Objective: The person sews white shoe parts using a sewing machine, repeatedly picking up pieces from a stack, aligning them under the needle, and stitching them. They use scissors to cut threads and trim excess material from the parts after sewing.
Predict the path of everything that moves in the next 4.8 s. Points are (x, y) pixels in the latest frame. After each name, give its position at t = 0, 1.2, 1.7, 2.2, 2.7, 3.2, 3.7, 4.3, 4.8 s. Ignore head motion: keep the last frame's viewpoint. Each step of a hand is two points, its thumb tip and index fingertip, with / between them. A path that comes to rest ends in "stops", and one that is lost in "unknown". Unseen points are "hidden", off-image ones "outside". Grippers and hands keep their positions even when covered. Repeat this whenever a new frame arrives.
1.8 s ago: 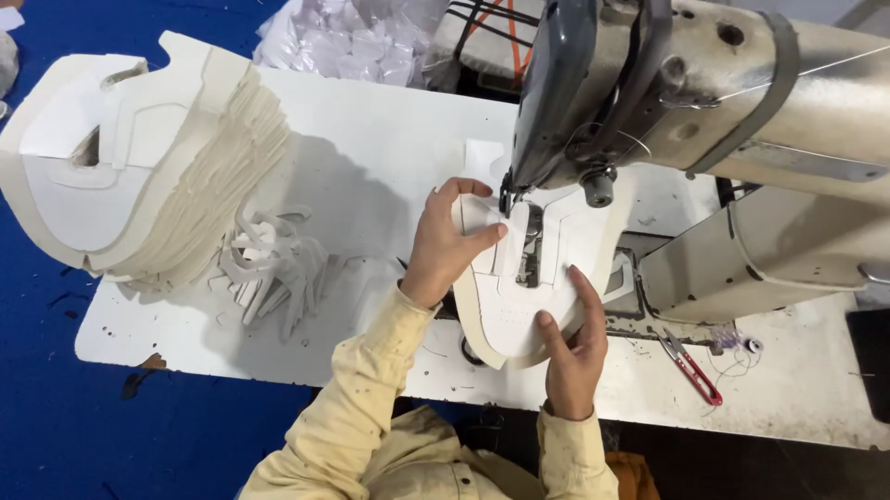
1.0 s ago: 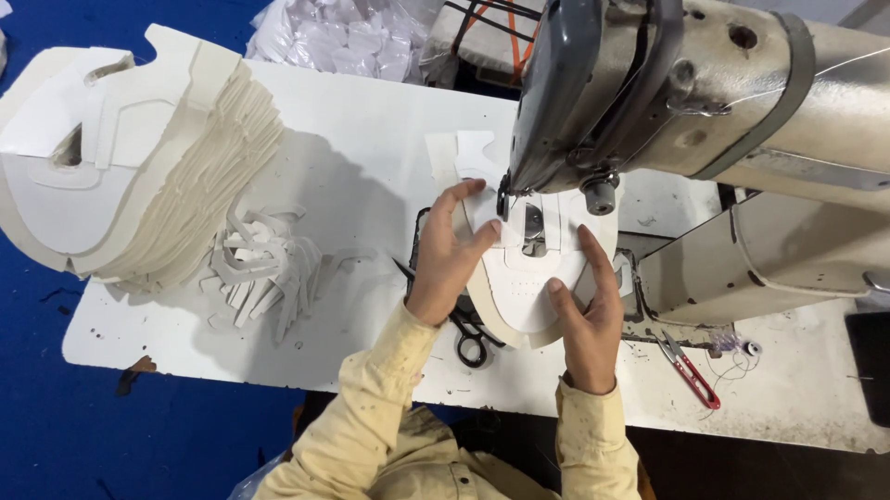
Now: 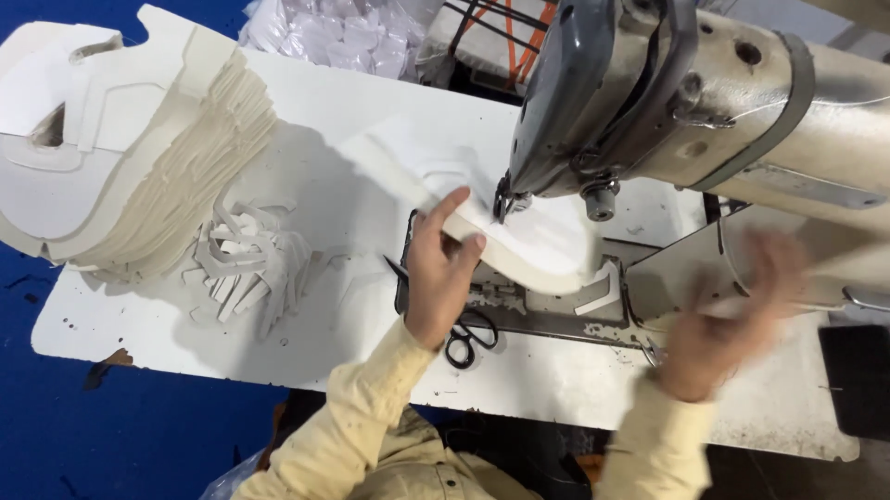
white shoe upper with cream lining: (494, 215) (485, 266) (484, 264) (484, 264) (484, 264) (484, 264) (484, 264) (496, 265) (499, 242)
left hand: (482, 239)/(464, 194) (467, 292)/(461, 276) (327, 276)/(320, 262) (365, 297)/(351, 276) (369, 303)/(353, 277) (371, 301)/(354, 275) (402, 273)/(408, 254) (482, 277)/(486, 251) (495, 233)/(497, 213)
right hand: (707, 268)/(756, 239) (728, 301)/(737, 290) (558, 361)/(567, 341) (541, 399)/(569, 353) (576, 425)/(602, 361) (561, 411)/(579, 352) (551, 345)/(568, 316) (523, 316)/(523, 298) (535, 273)/(534, 258)

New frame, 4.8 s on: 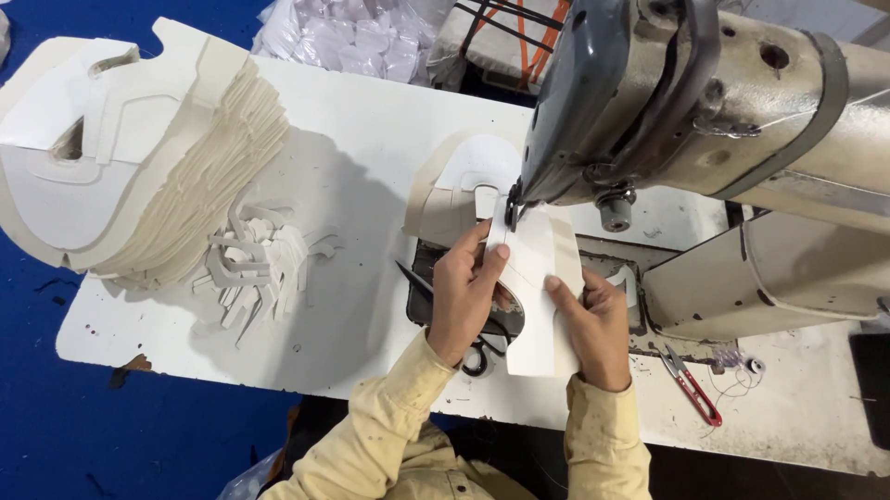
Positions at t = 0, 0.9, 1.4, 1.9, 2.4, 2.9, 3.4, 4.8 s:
white shoe upper with cream lining: (512, 250) (511, 230) (510, 227) (558, 227) (472, 240) stops
white shoe upper with cream lining: (95, 142) (95, 142) (95, 142) (95, 142) (95, 142) hidden hidden (534, 360)
left hand: (507, 242)/(510, 220) (500, 278)/(491, 241) (494, 240)/(493, 215) (500, 192)/(515, 187) (284, 199)/(265, 184) unknown
right hand: (549, 281)/(547, 265) (529, 275)/(551, 266) (525, 250)/(555, 207) (536, 252)/(574, 224) (576, 305)/(591, 271) (568, 375)/(561, 363) (500, 404)/(490, 387) (527, 407)/(545, 388)

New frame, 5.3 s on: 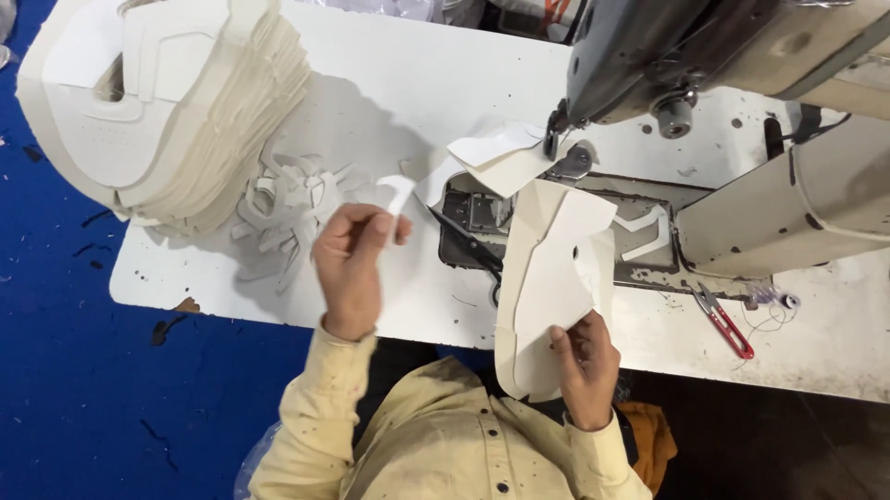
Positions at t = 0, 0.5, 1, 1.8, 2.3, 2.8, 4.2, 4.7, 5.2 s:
white shoe upper with cream lining: (508, 157) (562, 150) (551, 125) stops
white shoe upper with cream lining: (556, 285) (549, 293) (532, 285) (536, 277) (521, 292) (503, 290) (511, 227) (511, 205) (506, 199)
small white angled trim strip: (395, 197) (491, 98) (478, 280) (530, 284) (523, 289) (510, 289) (533, 223) (519, 198) (522, 186)
left hand: (386, 220)/(392, 218) (487, 113)/(484, 97) (494, 315)/(491, 308) (528, 313)/(526, 295) (483, 295)/(460, 273) (484, 284)/(486, 273) (551, 191)/(559, 156) (541, 172)/(561, 135) (541, 159)/(560, 137)
right hand: (555, 331)/(568, 307) (547, 331)/(558, 306) (547, 314)/(554, 284) (535, 326)/(548, 276) (520, 346)/(537, 289) (505, 348)/(526, 295) (547, 226)/(530, 230) (532, 206)/(517, 215) (535, 194)/(522, 199)

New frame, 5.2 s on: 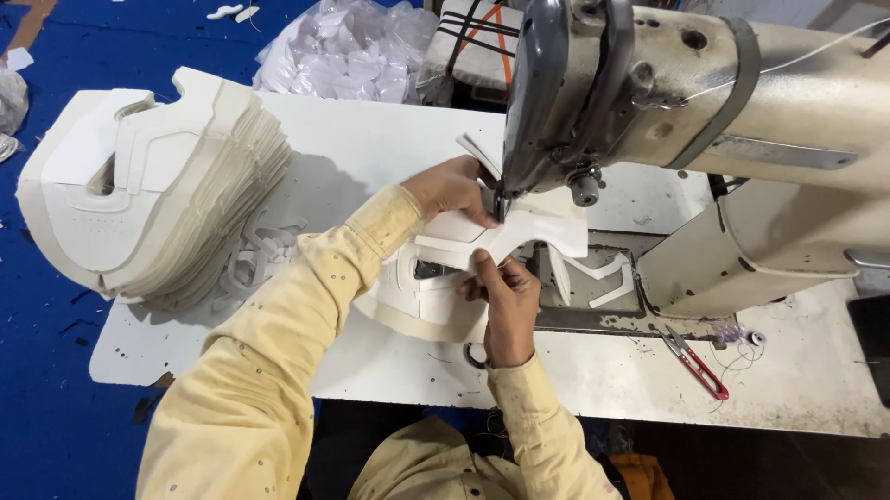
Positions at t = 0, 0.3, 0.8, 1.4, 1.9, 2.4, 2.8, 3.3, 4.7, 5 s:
white shoe upper with cream lining: (508, 187) (508, 187) (508, 187) (508, 187) (508, 187) (407, 195) (414, 200) (390, 221) hidden hidden
white shoe upper with cream lining: (459, 260) (461, 269) (461, 274) (488, 273) (511, 280) (504, 276) (504, 276) (504, 276) (532, 259) (526, 255)
small white angled trim strip: (473, 247) (482, 252) (484, 253) (489, 238) (502, 248) (490, 248) (490, 248) (490, 248) (507, 233) (501, 232)
black scissors: (466, 336) (466, 336) (466, 336) (466, 336) (466, 336) (446, 357) (455, 358) (423, 289) (470, 321) (470, 321)
left hand: (489, 222)/(506, 201) (487, 239)/(469, 200) (488, 235)/(474, 212) (485, 222)/(465, 201) (490, 242)/(469, 226) (414, 184)/(400, 168) (420, 206)/(421, 181) (382, 213)/(373, 193) (495, 232)/(472, 200) (489, 224)/(471, 187)
right hand: (483, 255)/(473, 259) (491, 260)/(482, 269) (504, 240)/(495, 260) (566, 300)/(570, 285) (520, 366)/(528, 346) (472, 363)/(477, 348) (477, 391)/(478, 371) (420, 325)/(436, 305) (568, 300)/(599, 252) (561, 293)/(592, 244)

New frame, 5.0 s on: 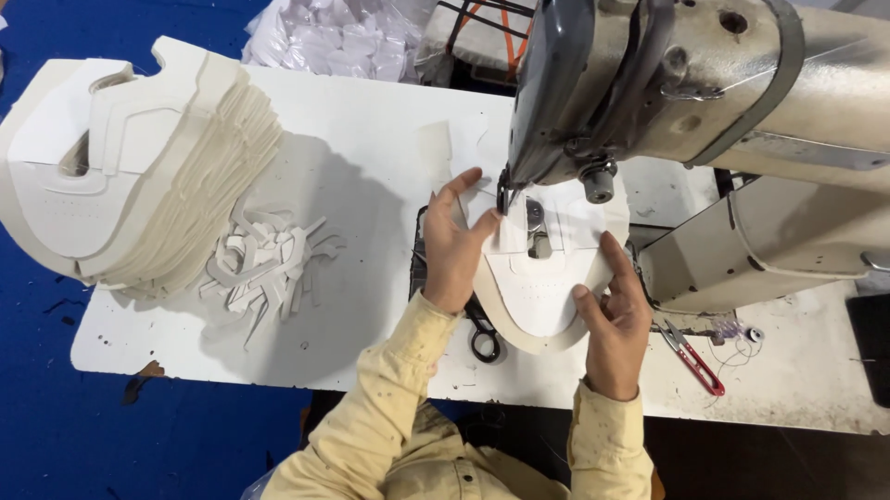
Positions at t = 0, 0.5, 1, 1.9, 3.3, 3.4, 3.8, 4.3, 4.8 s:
white shoe upper with cream lining: (538, 247) (540, 238) (537, 235) (522, 217) (489, 228) (490, 240) (508, 244) (503, 240) (512, 218)
small white angled trim strip: (513, 222) (517, 213) (514, 210) (494, 193) (473, 217) (476, 224) (495, 246) (490, 241) (499, 211)
left hand: (500, 212)/(482, 173) (508, 229)/(494, 196) (503, 232)/(489, 196) (494, 215)/(478, 176) (452, 225)/(438, 202) (461, 243)/(453, 226) (500, 275)/(491, 249) (498, 261)/(495, 235) (506, 220)/(506, 199)
right hand: (574, 288)/(608, 238) (571, 282)/(601, 240) (564, 290)/(585, 252) (802, 294)/(863, 258) (785, 297)/(866, 270) (784, 298)/(871, 270) (583, 289)/(563, 275) (548, 276)/(541, 268) (556, 240)/(550, 233)

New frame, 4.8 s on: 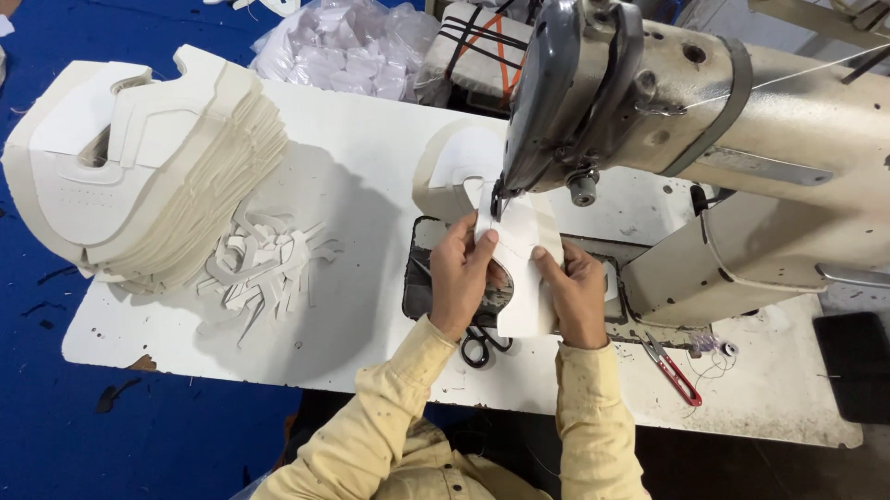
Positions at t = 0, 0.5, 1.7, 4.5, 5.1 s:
white shoe upper with cream lining: (498, 229) (506, 224) (504, 211) (411, 241) (413, 239)
left hand: (493, 230)/(493, 211) (488, 270)/(469, 230) (481, 222)/(480, 197) (412, 278)/(415, 279) (414, 280)/(416, 284)
right hand: (538, 251)/(532, 245) (506, 267)/(499, 264) (510, 228)/(531, 198) outside outside

